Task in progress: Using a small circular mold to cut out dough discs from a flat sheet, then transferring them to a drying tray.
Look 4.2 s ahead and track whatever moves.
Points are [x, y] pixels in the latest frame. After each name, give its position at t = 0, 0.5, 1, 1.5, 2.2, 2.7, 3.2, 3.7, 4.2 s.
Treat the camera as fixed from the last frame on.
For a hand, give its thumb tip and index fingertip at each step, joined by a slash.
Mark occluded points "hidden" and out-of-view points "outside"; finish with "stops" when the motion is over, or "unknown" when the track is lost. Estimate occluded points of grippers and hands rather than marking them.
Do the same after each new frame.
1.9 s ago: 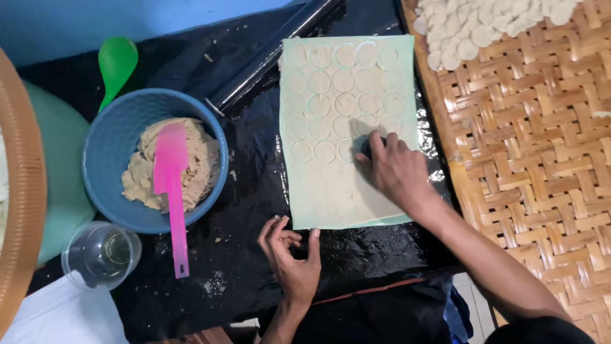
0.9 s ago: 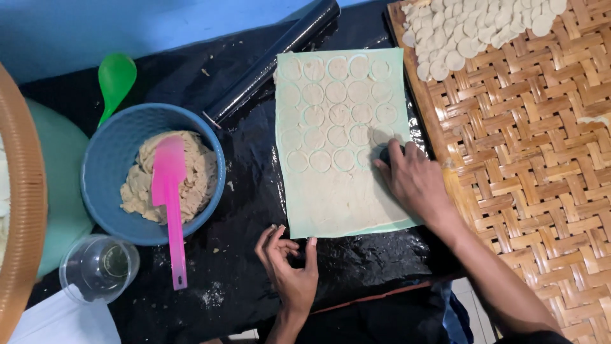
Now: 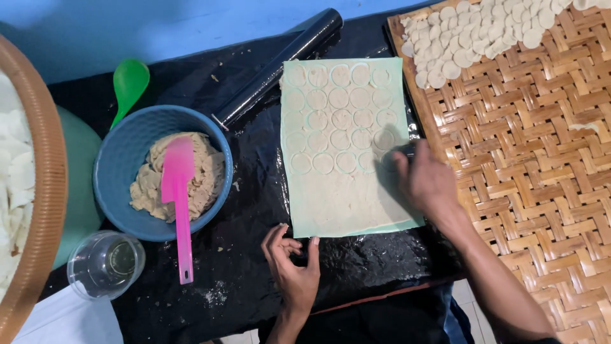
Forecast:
small dark circular mold: [406, 153] [412, 148] [378, 110] [355, 90] [355, 85] [353, 124] [300, 180] [301, 179] [329, 179]
right hand: [396, 153]/[418, 153] [412, 140]/[411, 137] [364, 118]/[391, 105] [347, 102]/[365, 80] [344, 92]/[365, 82] [342, 130]/[356, 122] [294, 195]/[306, 170] [290, 192]/[304, 168] [318, 191]/[336, 171]

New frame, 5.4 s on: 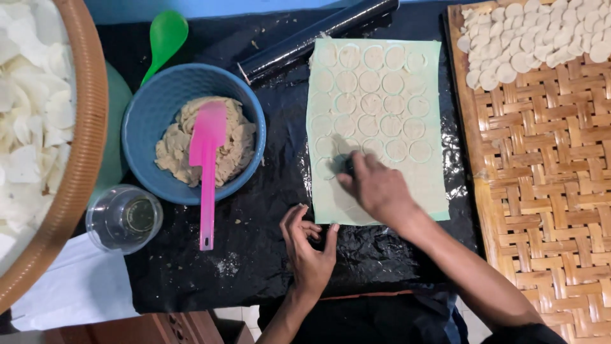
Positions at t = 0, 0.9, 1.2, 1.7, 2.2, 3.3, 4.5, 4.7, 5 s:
small dark circular mold: [349, 167] [371, 169] [370, 169] [404, 164] [391, 168] [435, 168] [415, 172] [416, 173] [431, 210]
right hand: [341, 176]/[357, 158] [359, 181]/[371, 163] [358, 181]/[373, 163] [388, 169]/[412, 154] [380, 169]/[406, 165] [420, 171]/[444, 164] [403, 173]/[431, 170] [404, 177]/[430, 171] [425, 210]/[451, 200]

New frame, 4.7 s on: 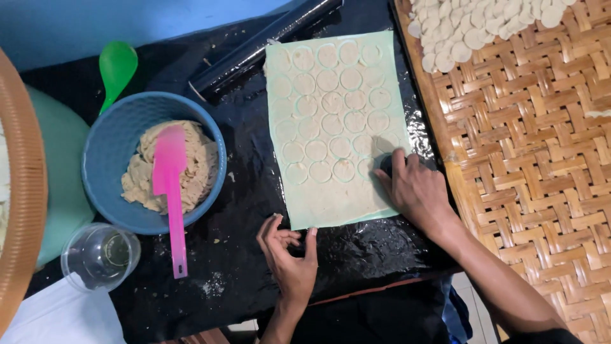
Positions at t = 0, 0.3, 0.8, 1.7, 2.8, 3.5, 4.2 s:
small dark circular mold: [389, 165] [407, 201] [394, 195] [287, 156] [302, 175] [296, 176] [319, 157]
green sheet with flattened dough: [338, 130] [341, 128] [337, 109] [331, 95] stops
left hand: [312, 230]/[280, 214] [312, 231]/[279, 214] [306, 207]/[261, 188] [296, 199]/[259, 184] [285, 205]/[258, 187] [280, 202]/[256, 185] [292, 199]/[265, 185]
right hand: [377, 171]/[403, 162] [400, 203]/[426, 188] [382, 204]/[401, 190] [278, 171]/[293, 146] [296, 187]/[313, 166] [289, 187]/[302, 162] [310, 170]/[327, 148]

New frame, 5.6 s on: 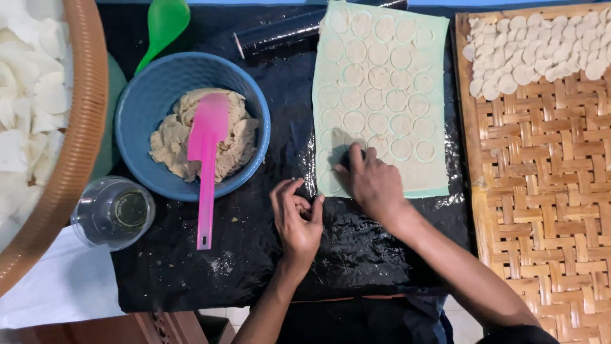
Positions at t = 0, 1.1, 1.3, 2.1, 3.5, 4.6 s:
small dark circular mold: [349, 159] [350, 177] [351, 178] [374, 161] [374, 183] [394, 166]
right hand: [338, 163]/[360, 147] [344, 183]/[362, 161] [342, 186]/[359, 162] [357, 171]/[378, 151] [362, 192]/[384, 178] [386, 174]/[403, 162]

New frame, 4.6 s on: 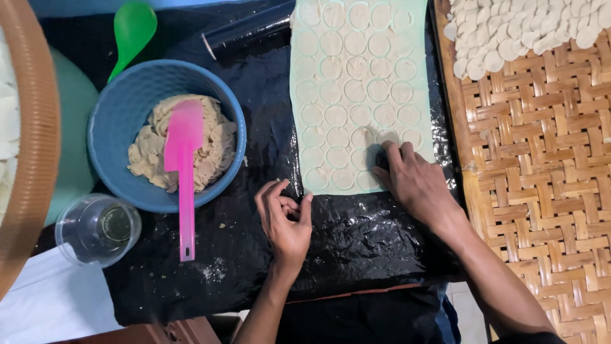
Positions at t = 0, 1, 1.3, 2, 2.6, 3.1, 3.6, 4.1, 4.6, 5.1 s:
small dark circular mold: [384, 159] [390, 152] [414, 164] [408, 161] [463, 147] [462, 153] [454, 136] [462, 99] [417, 65] [418, 69]
green sheet with flattened dough: [361, 94] [361, 94] [361, 94] [361, 94] [361, 94] [361, 94] [362, 89] [359, 137] [343, 161] [349, 153]
round dough disc: [330, 68] [330, 68] [330, 68] [330, 68] [330, 68] [330, 68] [330, 68] [323, 114] [302, 138] [308, 136]
left hand: [308, 196]/[285, 178] [307, 193]/[285, 176] [308, 195]/[286, 177] [310, 194]/[289, 177] [308, 193]/[287, 177] [294, 192]/[282, 179] [297, 59]/[281, 52] [282, 131]/[291, 112] [266, 163]/[267, 141] [291, 186]/[275, 158]
right hand: [375, 167]/[393, 153] [379, 160]/[396, 150] [404, 168]/[421, 151] [395, 165]/[421, 148] [452, 149]/[471, 145] [446, 152]/[474, 141] [440, 137]/[467, 122] [445, 106]/[474, 88] [402, 69]/[426, 46] [158, 197]/[201, 189]

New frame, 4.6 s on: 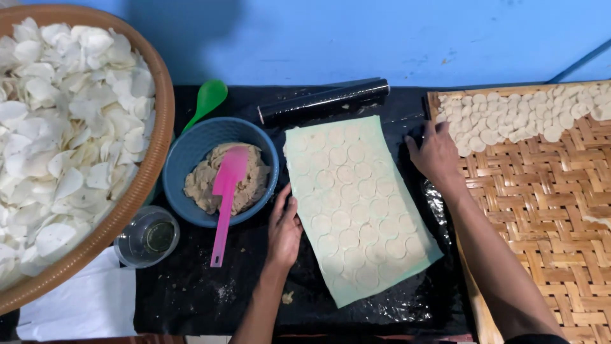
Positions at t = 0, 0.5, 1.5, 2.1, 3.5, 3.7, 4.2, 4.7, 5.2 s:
green sheet with flattened dough: [356, 205] [362, 201] [390, 201] [394, 196] [394, 197] [388, 199] [419, 219] [436, 235] [441, 230]
pink spatula: [227, 195] [229, 192] [468, 191] [417, 187] [484, 186] [544, 189] [607, 168] outside outside
round dough disc: [325, 180] [330, 180] [376, 169] [379, 169] [466, 156] [531, 157] [594, 136] [604, 134] [604, 134]
left hand: [293, 198]/[295, 183] [310, 223]/[299, 198] [337, 166]/[355, 162] [331, 163]/[357, 160] [339, 165]/[362, 164] [338, 167]/[355, 164] [362, 179]/[381, 177] [381, 178]/[406, 184] [387, 177]/[410, 181]
right hand: [406, 139]/[425, 124] [208, 211]/[239, 212] [469, 215]/[470, 216] [424, 215]/[432, 209] [486, 209]/[480, 215] [540, 210]/[542, 215] [602, 182]/[603, 190] outside [610, 197]/outside

